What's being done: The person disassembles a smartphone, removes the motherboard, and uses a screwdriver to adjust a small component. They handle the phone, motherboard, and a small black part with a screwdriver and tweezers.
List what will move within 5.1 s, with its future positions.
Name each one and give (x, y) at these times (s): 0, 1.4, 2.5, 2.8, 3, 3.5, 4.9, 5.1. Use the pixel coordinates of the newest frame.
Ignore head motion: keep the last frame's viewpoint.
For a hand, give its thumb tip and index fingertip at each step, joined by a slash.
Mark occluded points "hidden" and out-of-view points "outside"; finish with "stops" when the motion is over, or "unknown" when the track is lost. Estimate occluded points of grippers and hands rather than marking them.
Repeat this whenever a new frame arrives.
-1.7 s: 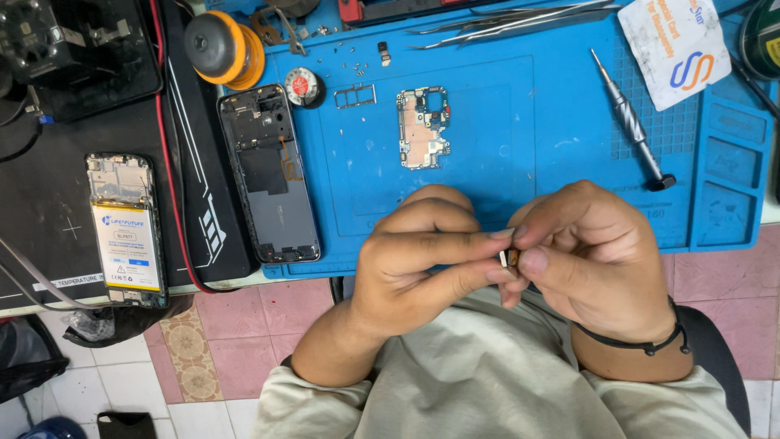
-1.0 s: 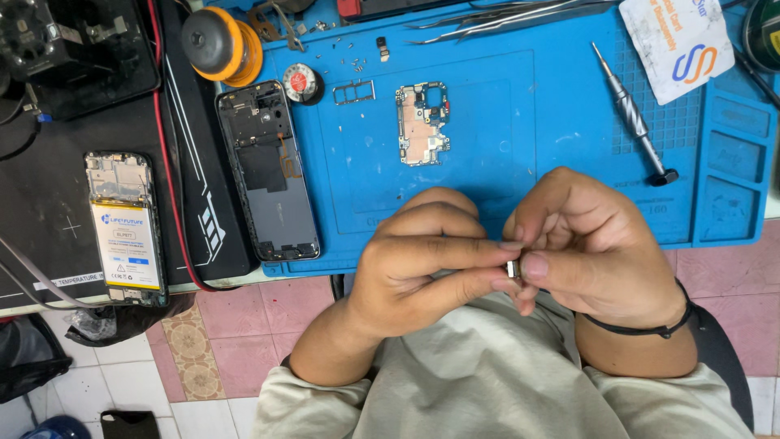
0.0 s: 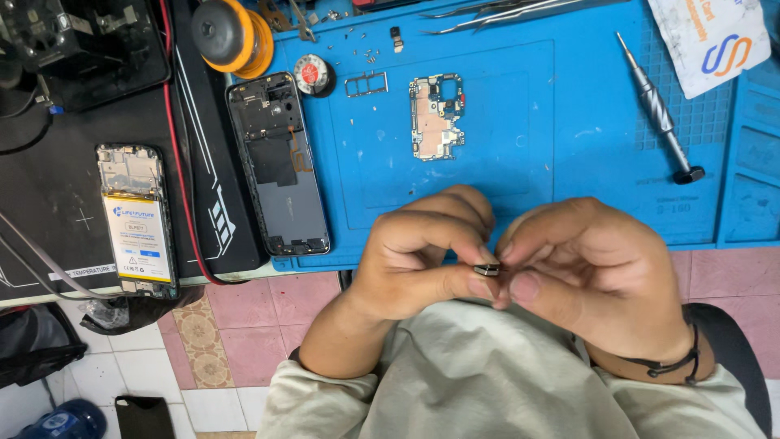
small black and silver phone component: (486, 270) (487, 294) (486, 296) (483, 297) (484, 293) (496, 261) (502, 248) (526, 252)
left hand: (490, 292)/(483, 260) (478, 324)/(480, 286) (475, 325)/(479, 287) (477, 326)/(475, 286) (479, 322)/(476, 282) (496, 289)/(481, 266) (494, 267)/(495, 247) (504, 271)/(512, 255)
right hand: (518, 282)/(517, 251) (501, 301)/(518, 271) (496, 310)/(514, 278) (500, 306)/(511, 277) (501, 299)/(512, 273) (521, 270)/(528, 242) (517, 252)/(533, 230) (535, 254)/(559, 235)

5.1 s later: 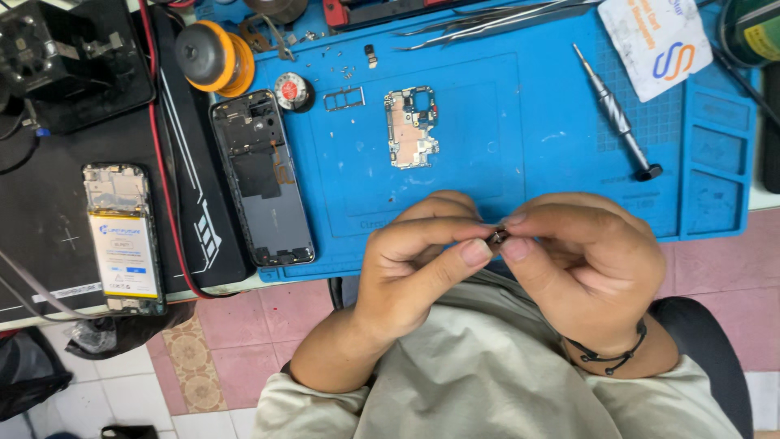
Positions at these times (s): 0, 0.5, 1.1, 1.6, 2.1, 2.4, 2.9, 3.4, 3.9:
small black and silver phone component: (497, 238) (520, 248) (507, 245) (492, 249) (491, 258) (496, 265) (501, 281) (500, 272) (496, 264)
left hand: (478, 257)/(484, 241) (500, 268)/(507, 248) (491, 273)/(490, 246) (463, 267)/(474, 258) (469, 283)/(469, 264) (470, 279)/(472, 264) (476, 285)/(486, 274) (482, 279)/(488, 263) (475, 269)/(482, 258)
right hand: (507, 239)/(526, 219) (517, 250)/(554, 243) (507, 230)/(534, 230) (493, 244)/(525, 235) (499, 249)/(521, 239) (500, 258)/(528, 249) (509, 284)/(561, 262) (508, 271)/(608, 261) (507, 274)/(590, 235)

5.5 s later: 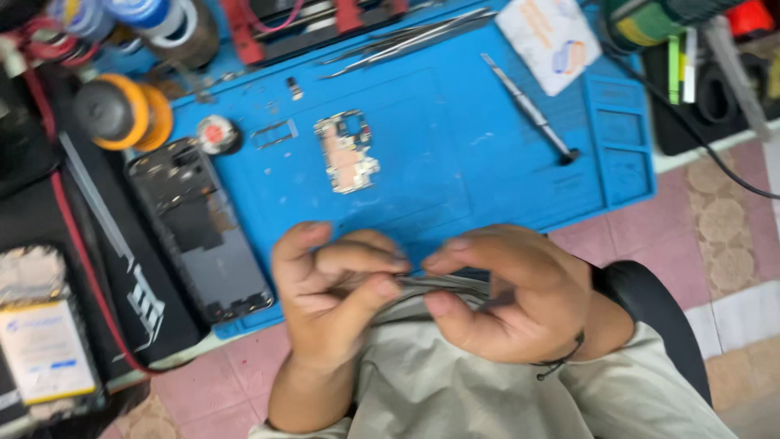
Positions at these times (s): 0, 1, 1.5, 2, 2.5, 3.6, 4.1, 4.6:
small black and silver phone component: (403, 278) (403, 263) (399, 260) (405, 269) (405, 274) (409, 291) (437, 334) (420, 345)
soldering iron with green grip: hidden hidden hidden hidden (631, 233) (622, 286) (577, 331) (525, 329)
left hand: (391, 287)/(324, 226) (393, 270)/(358, 247) (388, 270)/(353, 245) (390, 280)/(359, 259) (392, 286)/(360, 267) (392, 306)/(332, 287) (424, 337)/(373, 329) (414, 355)/(365, 342)

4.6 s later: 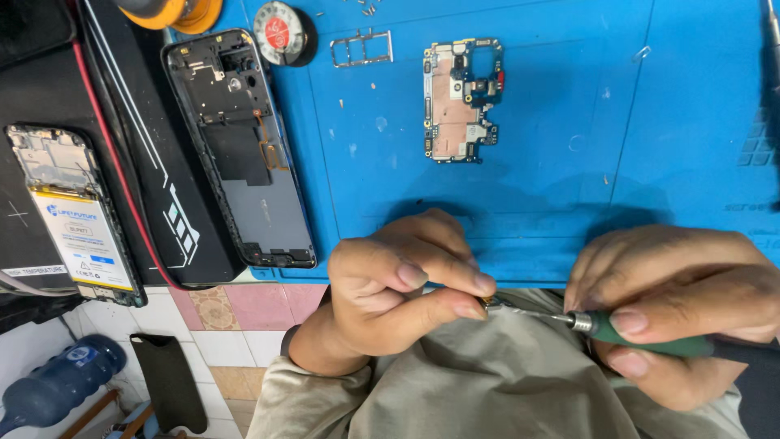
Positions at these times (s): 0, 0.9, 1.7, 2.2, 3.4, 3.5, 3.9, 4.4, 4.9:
small black and silver phone component: (489, 302) (473, 304) (471, 301) (472, 299) stops
soldering iron with green grip: (673, 341) (617, 322) stops
left hand: (473, 313)/(413, 269) (456, 321)/(410, 274) (458, 317)/(413, 273) (457, 315)/(412, 273) (461, 312)/(413, 272) stops
right hand: (623, 351)/(643, 313) (582, 335)/(573, 296) (580, 331)/(570, 291) stops

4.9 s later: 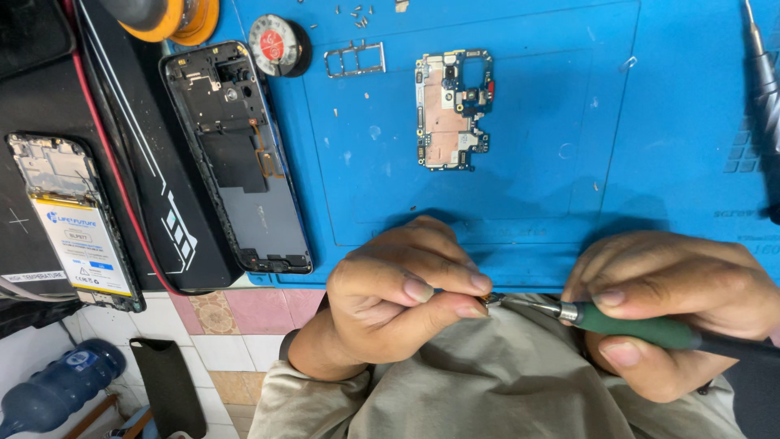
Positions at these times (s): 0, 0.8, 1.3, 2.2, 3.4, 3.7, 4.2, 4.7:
left hand: (474, 309)/(422, 279) (475, 310)/(422, 280) (474, 306)/(416, 278) (478, 301)/(406, 269) (484, 304)/(408, 275) (480, 307)/(408, 278) (482, 312)/(416, 287) (484, 315)/(419, 292)

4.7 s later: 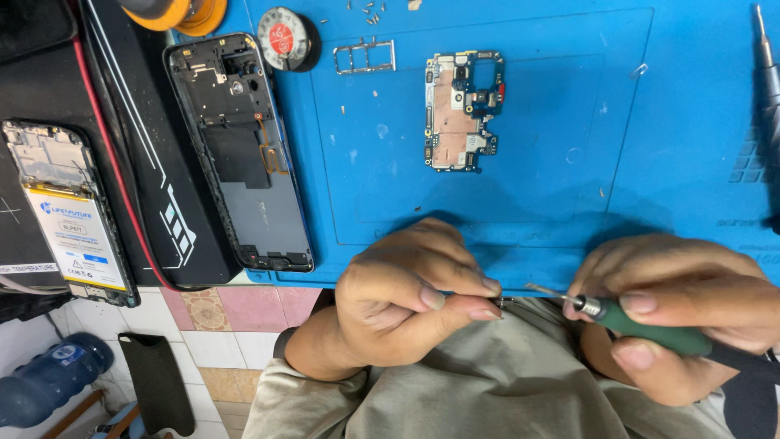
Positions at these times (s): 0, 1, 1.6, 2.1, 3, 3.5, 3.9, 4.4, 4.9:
small black and silver phone component: (498, 302) (523, 311) (520, 312) (517, 293) (510, 289) (515, 279) (510, 276) stops
soldering iron with green grip: (673, 337) (626, 314) (622, 317) (619, 303) (612, 298) (607, 286) (611, 318) (607, 332) (601, 333)
left hand: (488, 314)/(426, 289) (501, 318)/(459, 292) (497, 317)/(459, 281) (490, 296)/(437, 254) (481, 288)/(420, 248) (493, 293)/(427, 253) (490, 290)/(421, 240) (488, 285)/(423, 235) (478, 276)/(433, 219)
right hand: (607, 334)/(617, 287) (532, 311)/(582, 284) (531, 310)/(578, 285) (525, 296)/(590, 265) (518, 288)/(586, 259) (517, 284)/(573, 247) (514, 282)/(582, 272) (514, 291)/(571, 281) (513, 287)/(568, 286)

